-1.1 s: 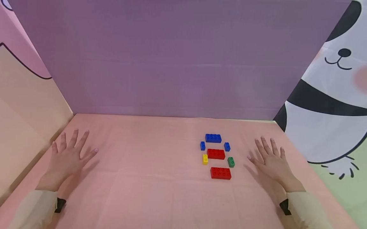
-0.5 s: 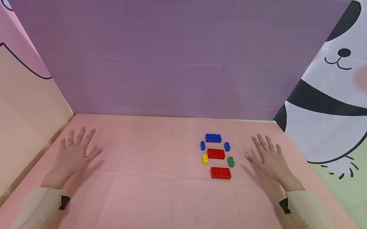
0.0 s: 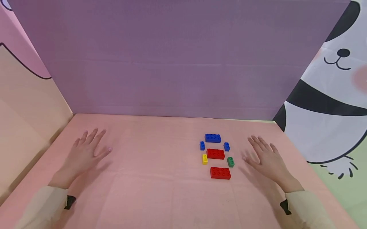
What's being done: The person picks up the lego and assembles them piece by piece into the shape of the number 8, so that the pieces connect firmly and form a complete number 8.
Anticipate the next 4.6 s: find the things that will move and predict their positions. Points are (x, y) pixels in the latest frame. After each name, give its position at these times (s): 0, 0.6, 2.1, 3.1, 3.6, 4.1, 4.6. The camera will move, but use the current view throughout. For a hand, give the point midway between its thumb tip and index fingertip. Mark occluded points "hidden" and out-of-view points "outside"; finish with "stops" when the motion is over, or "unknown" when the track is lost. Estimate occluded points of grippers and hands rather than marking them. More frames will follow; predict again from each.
right hand: (250, 147) (247, 153) (238, 163) (233, 168) (232, 170) stops

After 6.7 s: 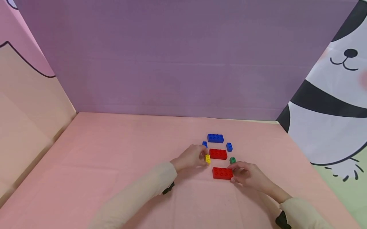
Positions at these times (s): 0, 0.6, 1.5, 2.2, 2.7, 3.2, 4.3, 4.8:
small yellow lego brick: (208, 159) (213, 161) (216, 169) stops
left hand: (214, 159) (219, 161) (222, 169) stops

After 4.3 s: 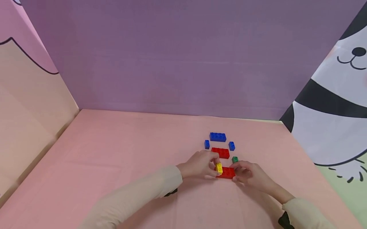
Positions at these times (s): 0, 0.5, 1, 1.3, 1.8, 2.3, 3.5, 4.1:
right hand: (236, 171) (237, 171) (237, 171) (236, 171) (237, 171) (241, 165) (240, 160) (240, 160)

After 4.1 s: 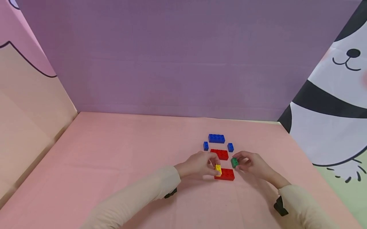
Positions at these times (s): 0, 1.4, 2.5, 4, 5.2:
small green lego brick: (235, 163) (234, 167) (233, 171) stops
right hand: (239, 161) (239, 165) (238, 169) stops

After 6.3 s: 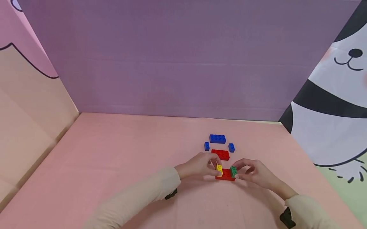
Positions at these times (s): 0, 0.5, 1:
left hand: (226, 168) (224, 168) (225, 157)

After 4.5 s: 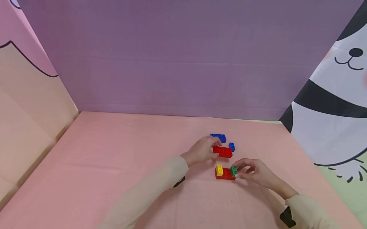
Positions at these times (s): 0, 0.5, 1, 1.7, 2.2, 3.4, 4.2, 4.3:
long red lego brick: (222, 152) (225, 153) (225, 156) (227, 162) (228, 166) stops
left hand: (225, 150) (229, 152) (227, 155) (228, 161) (229, 165) stops

